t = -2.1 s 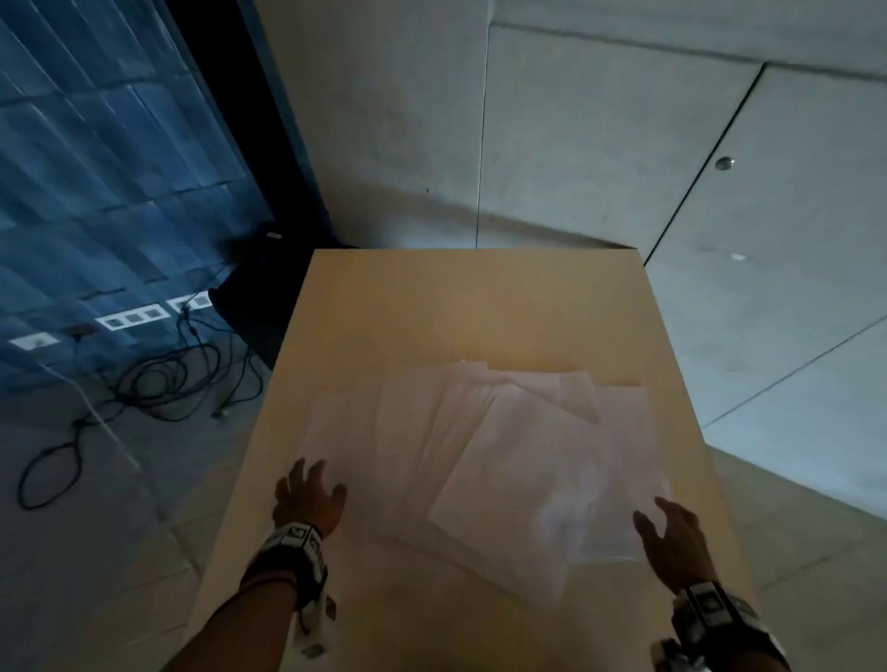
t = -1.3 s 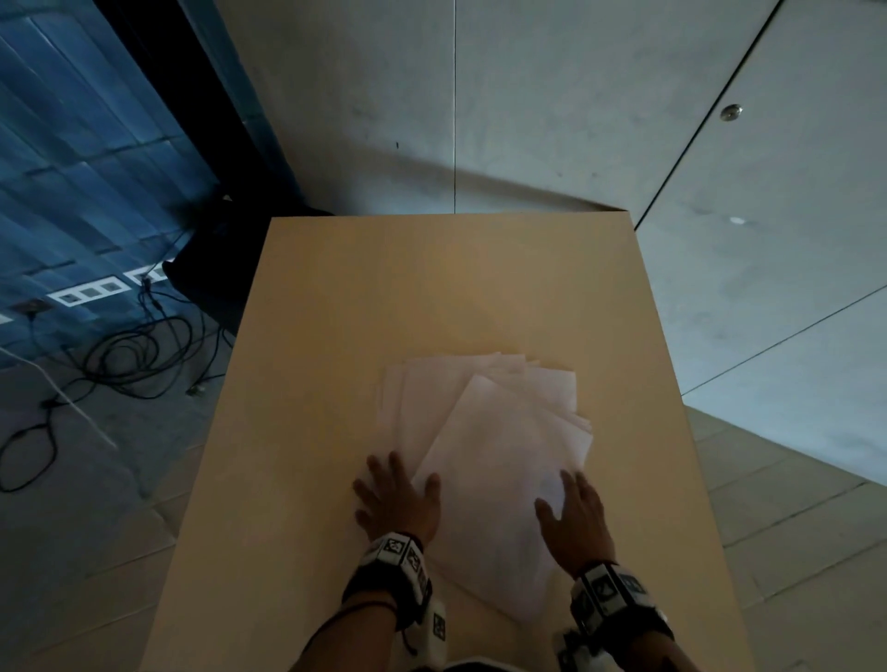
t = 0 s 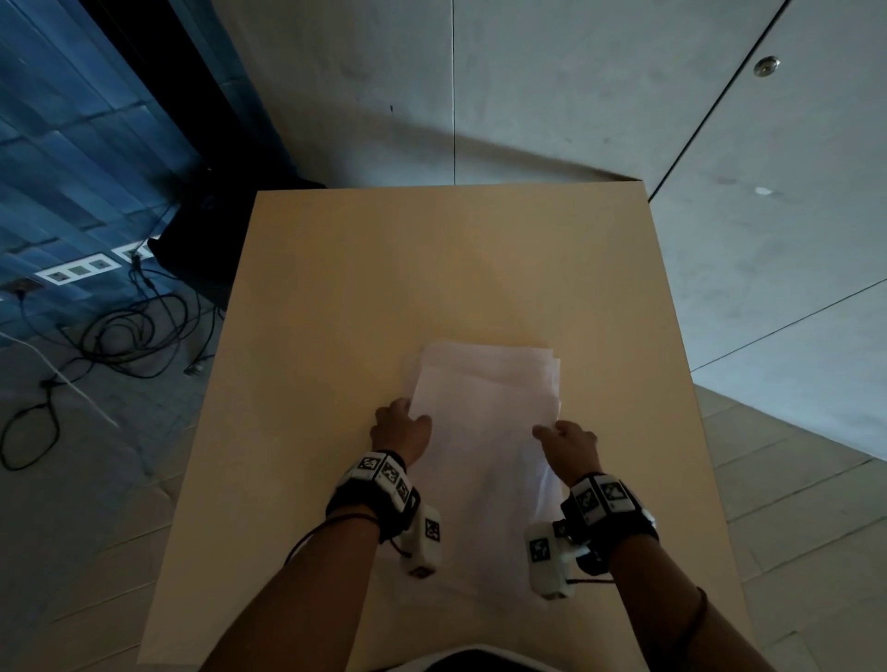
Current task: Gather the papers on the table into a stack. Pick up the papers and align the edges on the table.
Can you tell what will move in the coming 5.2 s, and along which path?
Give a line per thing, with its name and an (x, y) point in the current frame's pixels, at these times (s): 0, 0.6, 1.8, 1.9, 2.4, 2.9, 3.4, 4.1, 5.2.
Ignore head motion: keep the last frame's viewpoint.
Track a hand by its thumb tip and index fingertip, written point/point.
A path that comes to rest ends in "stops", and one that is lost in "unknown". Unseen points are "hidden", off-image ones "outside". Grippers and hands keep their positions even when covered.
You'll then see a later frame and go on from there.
stack of white paper sheets: (482, 467) (484, 476) (493, 476) (492, 472) (490, 470) (493, 474) (503, 474) (525, 393) (517, 433)
left hand: (427, 417)/(405, 406) (404, 454)/(388, 442) (439, 457)/(421, 445) (439, 456)/(420, 443) (440, 457)/(423, 443) (438, 458)/(422, 442) (451, 456)/(432, 425) (441, 410)/(429, 379) (427, 391)/(425, 378)
right hand: (537, 429)/(558, 428) (553, 467)/(572, 458) (535, 457)/(555, 460) (529, 452)/(551, 458) (510, 442)/(527, 450) (531, 461)/(536, 445) (554, 477)/(545, 437) (590, 411)/(589, 396) (615, 380)/(599, 378)

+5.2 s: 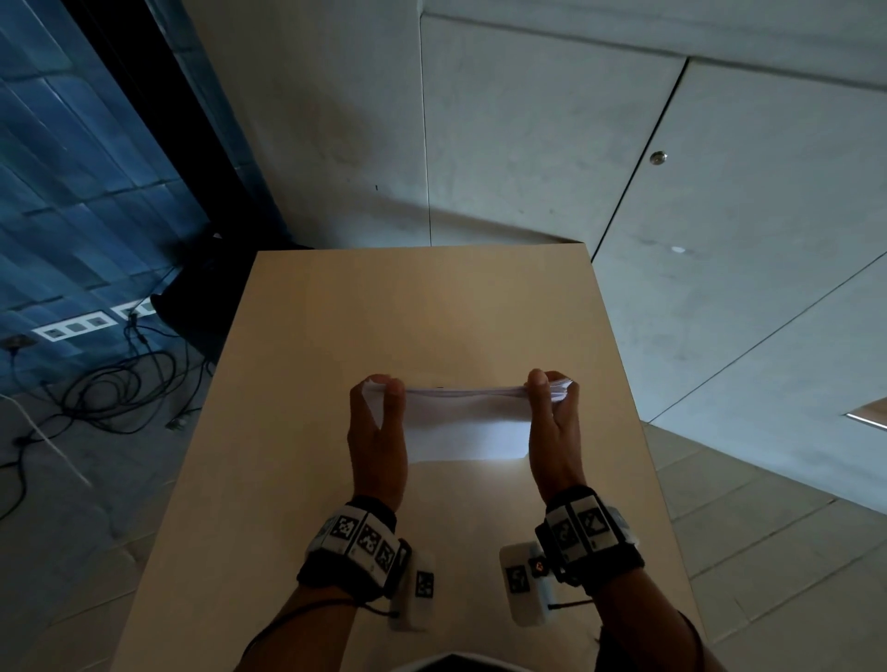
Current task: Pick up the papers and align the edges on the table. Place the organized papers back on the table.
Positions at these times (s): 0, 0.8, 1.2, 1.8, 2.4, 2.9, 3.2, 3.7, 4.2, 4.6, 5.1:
stack of white paper sheets: (467, 420) (465, 416) (464, 418) (498, 409) (474, 433) (469, 429) (468, 435) (469, 437) (482, 443) (499, 445) (480, 424)
left hand: (393, 382)/(393, 379) (394, 408)/(383, 382) (410, 406)/(410, 406) (411, 414)/(404, 406) (393, 434)/(394, 417) (396, 440)/(390, 423) (362, 421)/(386, 426) (398, 445)/(378, 424) (418, 398)/(412, 370) (436, 398)/(429, 382) (394, 401)/(403, 389)
right hand: (540, 373)/(533, 378) (540, 365)/(536, 372) (483, 370)/(506, 325) (563, 373)/(562, 364) (532, 423)/(535, 431) (536, 422)/(543, 408) (568, 408)/(544, 415) (564, 406)/(543, 420) (491, 425)/(505, 367) (534, 404)/(533, 404) (542, 391)/(535, 375)

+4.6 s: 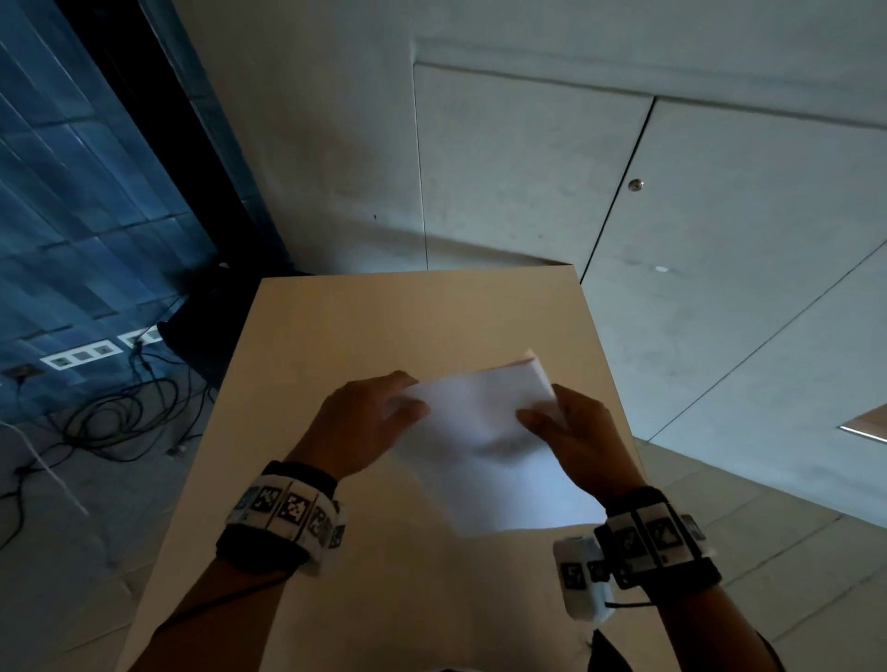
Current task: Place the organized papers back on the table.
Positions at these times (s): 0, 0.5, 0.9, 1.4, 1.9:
stack of white paper sheets: (488, 449) (470, 430) (460, 430) (463, 424) (437, 438)
left hand: (427, 405)/(422, 391) (390, 410)/(397, 399) (391, 436)/(392, 416) (394, 442)/(399, 426) (378, 429)/(376, 428)
right hand: (519, 410)/(520, 411) (527, 398)/(520, 382) (517, 430)/(510, 417) (516, 436)/(509, 436) (482, 430)/(490, 423)

